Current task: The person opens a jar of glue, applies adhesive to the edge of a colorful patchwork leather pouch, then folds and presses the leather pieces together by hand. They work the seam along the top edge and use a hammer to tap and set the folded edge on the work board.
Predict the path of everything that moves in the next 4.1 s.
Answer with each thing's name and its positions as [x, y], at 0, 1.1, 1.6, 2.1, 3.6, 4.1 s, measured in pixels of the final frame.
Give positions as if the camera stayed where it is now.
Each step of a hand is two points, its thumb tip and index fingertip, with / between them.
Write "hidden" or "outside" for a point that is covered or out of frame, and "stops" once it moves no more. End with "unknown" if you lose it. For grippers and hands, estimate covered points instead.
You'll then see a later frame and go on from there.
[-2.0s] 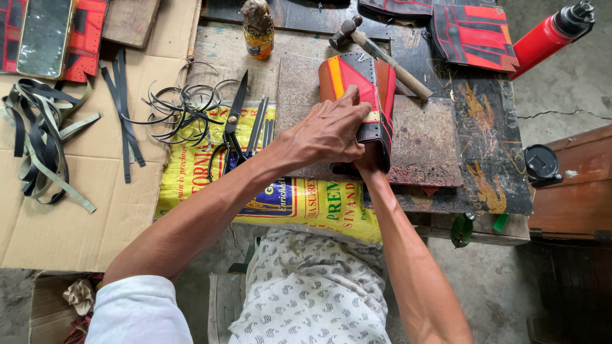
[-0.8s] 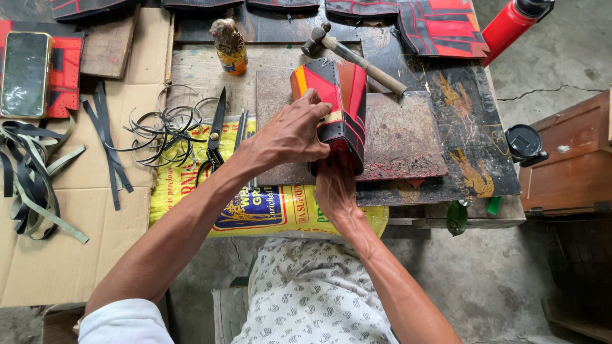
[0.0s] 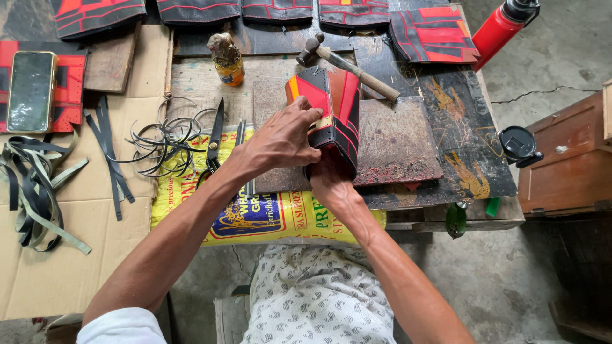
left hand: [317, 155]/[318, 119] [316, 157]/[320, 120] [318, 152]/[324, 115] [321, 138]/[323, 110] [344, 146]/[344, 98] [317, 70]/[311, 59]
right hand: [317, 170]/[310, 157] [312, 163]/[306, 153] [308, 161]/[306, 152] [304, 141]/[303, 134] [296, 137]/[295, 117] [318, 162]/[315, 143]

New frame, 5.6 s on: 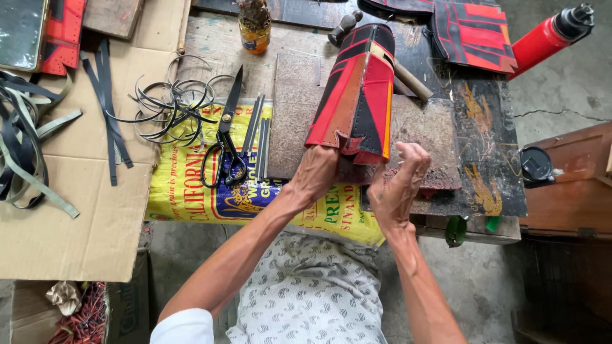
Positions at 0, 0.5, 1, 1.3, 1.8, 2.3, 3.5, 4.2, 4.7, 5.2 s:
red and black patchwork leather pouch: [356, 96] [349, 86] [351, 89] [351, 89] [353, 89] [353, 91] [352, 96] [350, 97] [357, 91] [343, 115]
left hand: [333, 163]/[342, 145] [339, 152]/[345, 136] [340, 147]/[345, 141] [343, 145]/[348, 140] [343, 144]/[348, 135] [344, 145]/[348, 130] [348, 151]/[352, 135] [336, 177]/[344, 148] [327, 194]/[345, 166] [343, 174]/[347, 147]
right hand: [384, 160]/[403, 139] [363, 177]/[360, 149] [361, 153]/[357, 143] [361, 146]/[361, 136] [364, 146]/[362, 135] [368, 160]/[361, 145] [364, 178]/[356, 151] [371, 183]/[379, 170] [392, 134]/[399, 96] [371, 171]/[390, 125]

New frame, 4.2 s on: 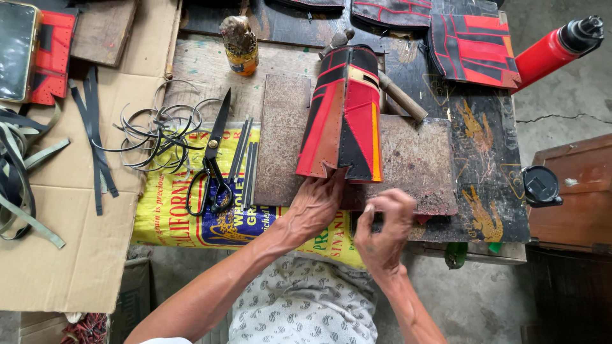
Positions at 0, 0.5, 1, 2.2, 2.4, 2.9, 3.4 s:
red and black patchwork leather pouch: [342, 117] [343, 118] [334, 137] [326, 148] [326, 142] [326, 142] [337, 128]
ball-peen hammer: [385, 83] [385, 83] [385, 83] [365, 74] [402, 27] [249, 159] [285, 225]
left hand: [332, 194]/[340, 165] [318, 218]/[335, 191] [339, 192]/[343, 165] [319, 237]/[332, 213] [315, 261]/[322, 247] [271, 196]/[262, 166] [277, 250]/[279, 220]
right hand: [366, 203]/[373, 191] [386, 154]/[392, 116] [365, 192]/[384, 146] [388, 104]/[393, 95] [405, 84]/[410, 76] [314, 246]/[312, 228] [349, 185]/[353, 118]

